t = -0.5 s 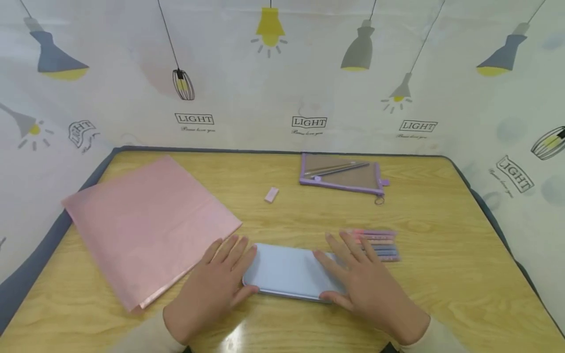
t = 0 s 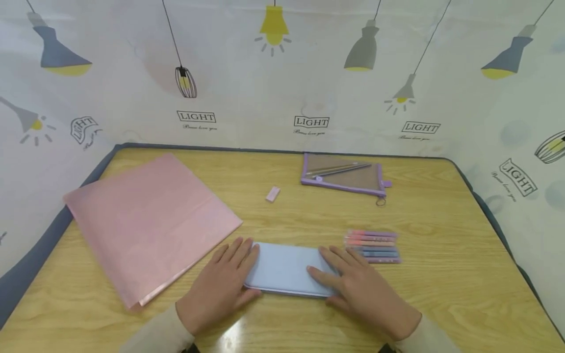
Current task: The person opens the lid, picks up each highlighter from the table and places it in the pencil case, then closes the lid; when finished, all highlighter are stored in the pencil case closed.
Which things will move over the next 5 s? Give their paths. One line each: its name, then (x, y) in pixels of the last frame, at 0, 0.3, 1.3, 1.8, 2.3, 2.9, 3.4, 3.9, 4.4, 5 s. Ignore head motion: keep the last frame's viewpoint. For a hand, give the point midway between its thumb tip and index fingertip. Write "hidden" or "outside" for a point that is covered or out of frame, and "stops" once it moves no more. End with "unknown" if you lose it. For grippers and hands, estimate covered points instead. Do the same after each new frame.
light blue pencil case: (291, 270) (291, 266) (291, 265) (290, 263) (292, 252) (291, 250) stops
pink and purple highlighter: (374, 233) (374, 233) (374, 233) (374, 233) (374, 233) (374, 233) (374, 233) (374, 233) (371, 231) (314, 253)
left hand: (262, 265) (266, 262) (266, 261) (249, 254) (256, 255) (246, 208) (257, 200) stops
right hand: (315, 281) (312, 275) (314, 271) (331, 239) (331, 206) (330, 204) (352, 206) (377, 229) (375, 227) (325, 247)

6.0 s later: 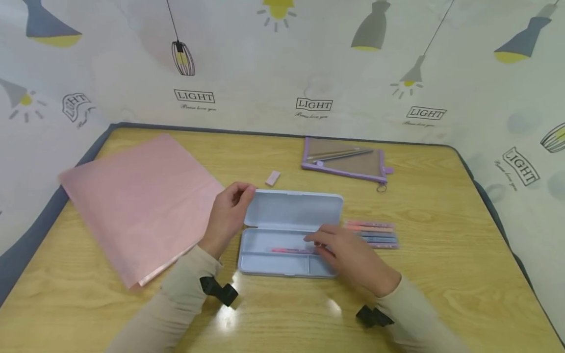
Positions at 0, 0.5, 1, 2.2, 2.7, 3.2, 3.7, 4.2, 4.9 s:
pink highlighter: (371, 225) (371, 225) (369, 224) (333, 234) (299, 246) stops
right hand: (310, 240) (371, 213) (371, 220) (338, 232) (307, 240) (305, 243) (341, 225) (368, 220) (364, 224)

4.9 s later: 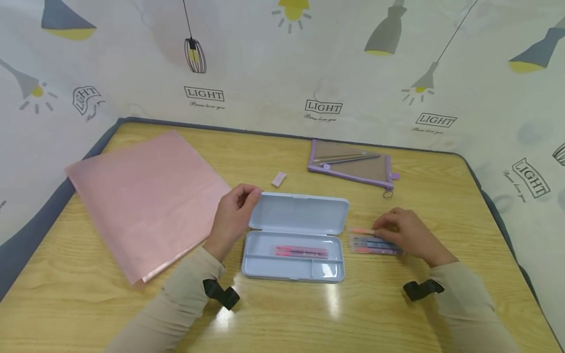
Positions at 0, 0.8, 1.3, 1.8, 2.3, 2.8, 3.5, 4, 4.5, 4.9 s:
peach orange highlighter: (370, 232) (335, 239) (304, 245) stops
gray-blue highlighter: (373, 240) (373, 240) (373, 240) (373, 240) (373, 240) (374, 238) (377, 233) (320, 241) (303, 239) (302, 238)
right hand: (370, 228) (338, 237) (304, 242) (309, 243) (374, 231) (379, 234) (382, 232) (338, 237) (316, 237) (315, 238)

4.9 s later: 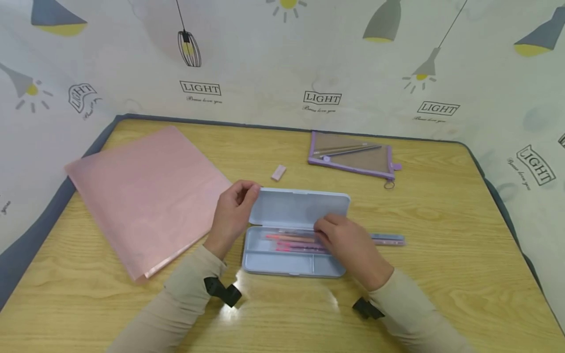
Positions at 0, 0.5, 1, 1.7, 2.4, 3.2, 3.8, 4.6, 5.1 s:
blue highlighter: (386, 236) (386, 236) (386, 236) (386, 236) (377, 237) (345, 237) (293, 265) (282, 267) (283, 268)
right hand: (315, 231) (311, 232) (329, 231) (386, 229) (382, 231) (357, 234) (300, 258) (292, 268) (349, 234)

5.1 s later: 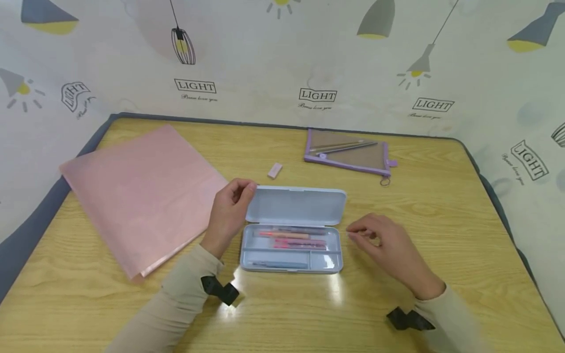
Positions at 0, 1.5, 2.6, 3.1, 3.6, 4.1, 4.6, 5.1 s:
light blue pencil case: (293, 229) (293, 229) (295, 229) (295, 229) (295, 230) (297, 230) (297, 236) (297, 247)
coral and purple highlighter: hidden (342, 238) (281, 260) (277, 260) (285, 257) (285, 257) (285, 257) hidden
left hand: (258, 184) (257, 185) (257, 184) (259, 185) (260, 186) (263, 186) (263, 200) (267, 243)
right hand: (345, 231) (352, 235) (286, 257) (282, 256) (323, 201) (335, 193) (339, 207) (327, 250)

